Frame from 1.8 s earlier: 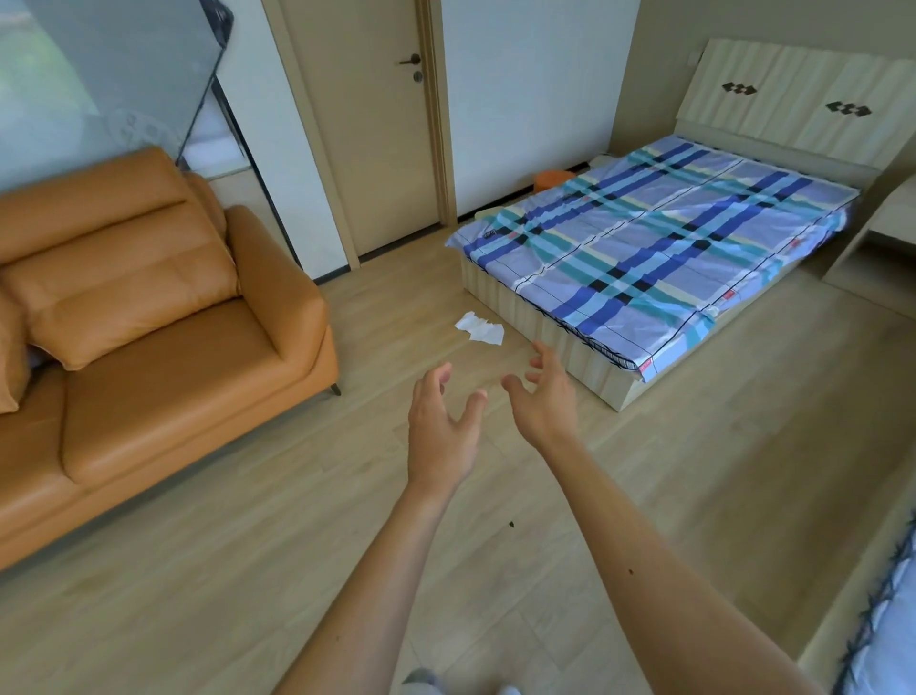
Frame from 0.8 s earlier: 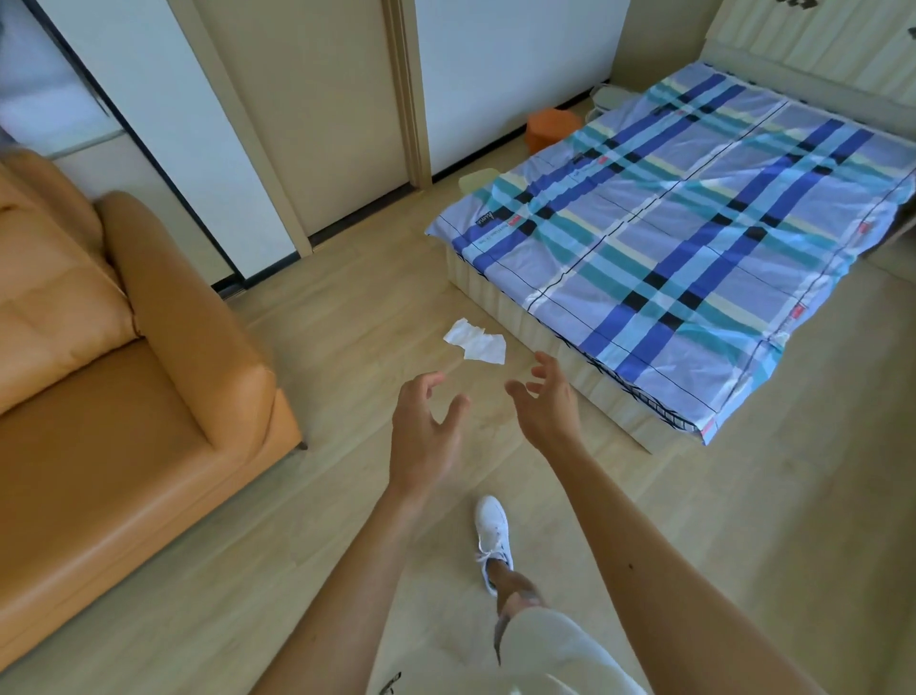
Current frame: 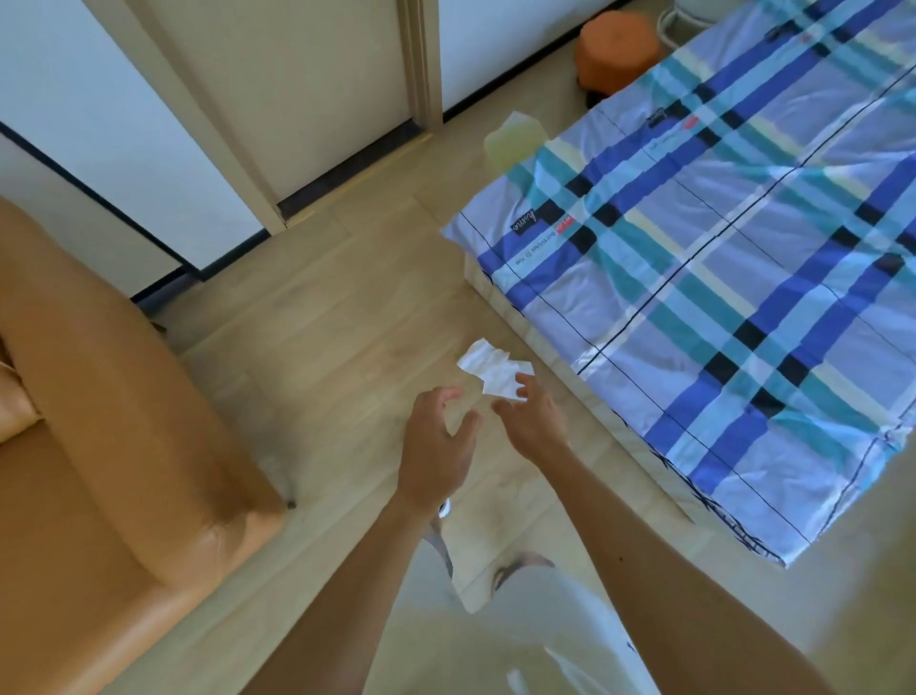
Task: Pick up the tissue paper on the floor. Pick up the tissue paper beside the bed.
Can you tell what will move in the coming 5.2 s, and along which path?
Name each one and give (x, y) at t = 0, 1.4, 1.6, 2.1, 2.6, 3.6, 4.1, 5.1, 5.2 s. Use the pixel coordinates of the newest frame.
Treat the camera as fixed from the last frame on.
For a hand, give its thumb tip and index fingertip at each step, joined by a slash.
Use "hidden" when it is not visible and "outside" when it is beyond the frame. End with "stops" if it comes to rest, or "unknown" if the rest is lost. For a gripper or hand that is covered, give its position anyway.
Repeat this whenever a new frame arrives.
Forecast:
wrinkled white tissue: (495, 370) (494, 360) (485, 354) (410, 248) outside outside outside (498, 143) (499, 142)
left hand: (474, 407)/(463, 388) (460, 371)/(447, 356) (458, 364)/(446, 348) (407, 258)/(399, 235) outside outside outside (507, 129)/(513, 136) (511, 127)/(513, 132)
right hand: (493, 400)/(515, 376) (473, 379)/(497, 368) (469, 369)/(494, 361) (405, 258)/(405, 255) outside outside outside (543, 117)/(553, 119) (544, 118)/(553, 120)

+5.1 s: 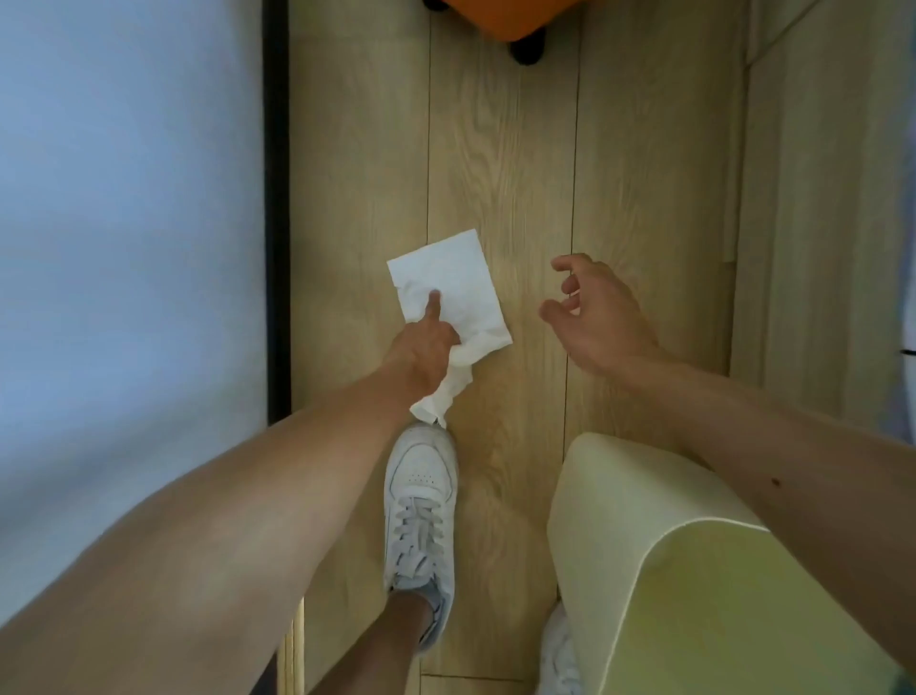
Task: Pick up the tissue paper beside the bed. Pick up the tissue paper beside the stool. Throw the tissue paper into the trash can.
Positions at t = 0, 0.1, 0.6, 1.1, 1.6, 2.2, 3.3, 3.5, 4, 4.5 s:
wrinkled white tissue: (445, 388) (445, 384) (484, 313) hidden hidden outside outside outside outside hidden
square white tissue: (451, 291) (450, 291) (543, 162) hidden hidden hidden outside outside hidden hidden
left hand: (435, 347)/(451, 330) (436, 333)/(440, 319) (467, 239)/(482, 215) unknown
right hand: (544, 301)/(556, 261) (542, 297)/(555, 259) (604, 286)/(608, 111) unknown

